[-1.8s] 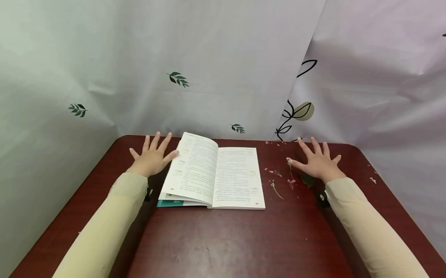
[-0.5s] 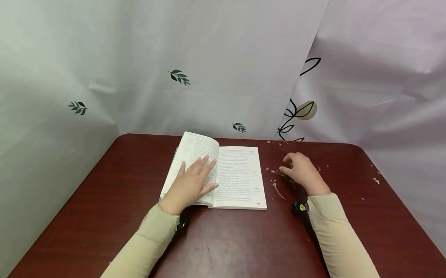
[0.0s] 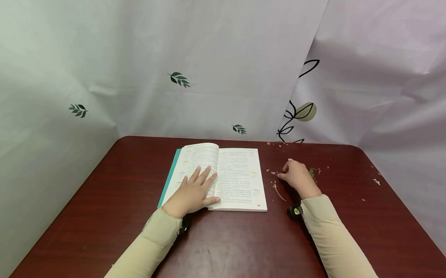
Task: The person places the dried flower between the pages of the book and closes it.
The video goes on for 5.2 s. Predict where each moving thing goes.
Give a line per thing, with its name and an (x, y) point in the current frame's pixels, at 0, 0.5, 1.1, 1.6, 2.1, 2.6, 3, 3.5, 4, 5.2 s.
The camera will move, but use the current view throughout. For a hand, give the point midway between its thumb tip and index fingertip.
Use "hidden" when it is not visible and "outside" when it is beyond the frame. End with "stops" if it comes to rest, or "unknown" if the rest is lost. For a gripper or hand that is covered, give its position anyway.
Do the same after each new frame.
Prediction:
dried sprig with pink blossoms: (275, 173) (275, 173) (275, 173) (273, 174) (270, 174) (268, 169) (261, 162) (244, 159) (229, 155) (224, 162)
right hand: (280, 176) (281, 178) (287, 177) (281, 174) (276, 176) (273, 172) (264, 167) (246, 165) (231, 161) (225, 166)

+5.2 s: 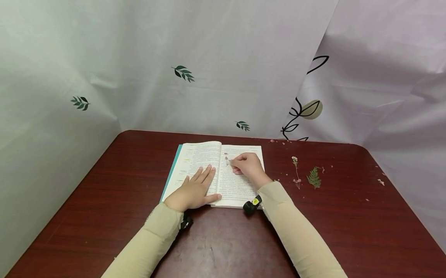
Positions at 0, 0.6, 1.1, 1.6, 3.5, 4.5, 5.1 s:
right hand: (228, 163) (249, 159) (259, 164) (260, 159) (213, 180) (214, 180) (237, 170)

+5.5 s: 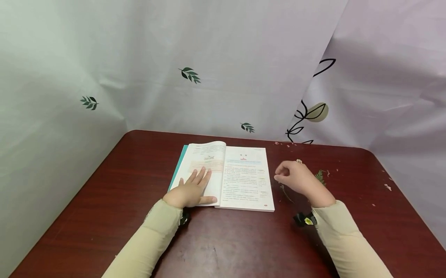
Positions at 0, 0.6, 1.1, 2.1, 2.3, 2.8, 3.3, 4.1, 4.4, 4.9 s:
dried sprig with thin curved stem: (284, 192) (283, 189) (282, 188) (280, 180) (278, 176) (273, 168) (262, 164) (235, 158) (232, 159) (230, 164)
right hand: (274, 178) (286, 194) (285, 193) (285, 182) (280, 179) (273, 171) (260, 167) (233, 160) (229, 159) (227, 162)

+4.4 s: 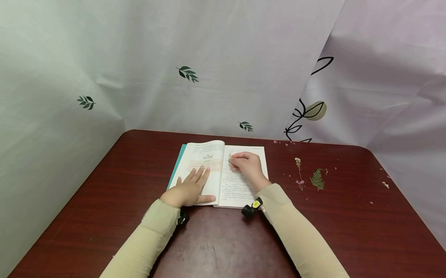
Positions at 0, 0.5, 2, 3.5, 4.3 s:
right hand: (227, 158) (225, 161) (246, 165) (263, 157) (249, 155)

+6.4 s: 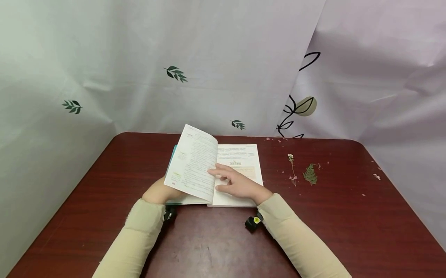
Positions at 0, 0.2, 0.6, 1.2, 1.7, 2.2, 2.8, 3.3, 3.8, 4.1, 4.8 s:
dried flower with white head: (291, 161) (291, 161) (291, 161) (291, 161) (291, 161) (291, 161) (291, 161) (291, 161) (290, 159) (286, 160) (282, 159)
right hand: (208, 181) (208, 182) (208, 182) (209, 182) (210, 182) (230, 169) (281, 150) (294, 165) (295, 171) (293, 171) (289, 166)

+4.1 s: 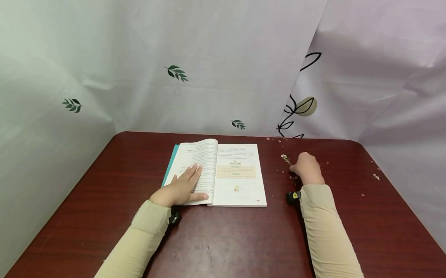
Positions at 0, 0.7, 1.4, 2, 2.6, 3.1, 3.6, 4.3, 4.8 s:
dried flower with white head: (286, 160) (282, 159) (281, 159) (280, 156) (273, 152) (263, 150) (248, 155) (240, 164) (237, 167)
right hand: (293, 171) (289, 166) (290, 166) (286, 158) (275, 154) (264, 153) (249, 158) (240, 166) (238, 170)

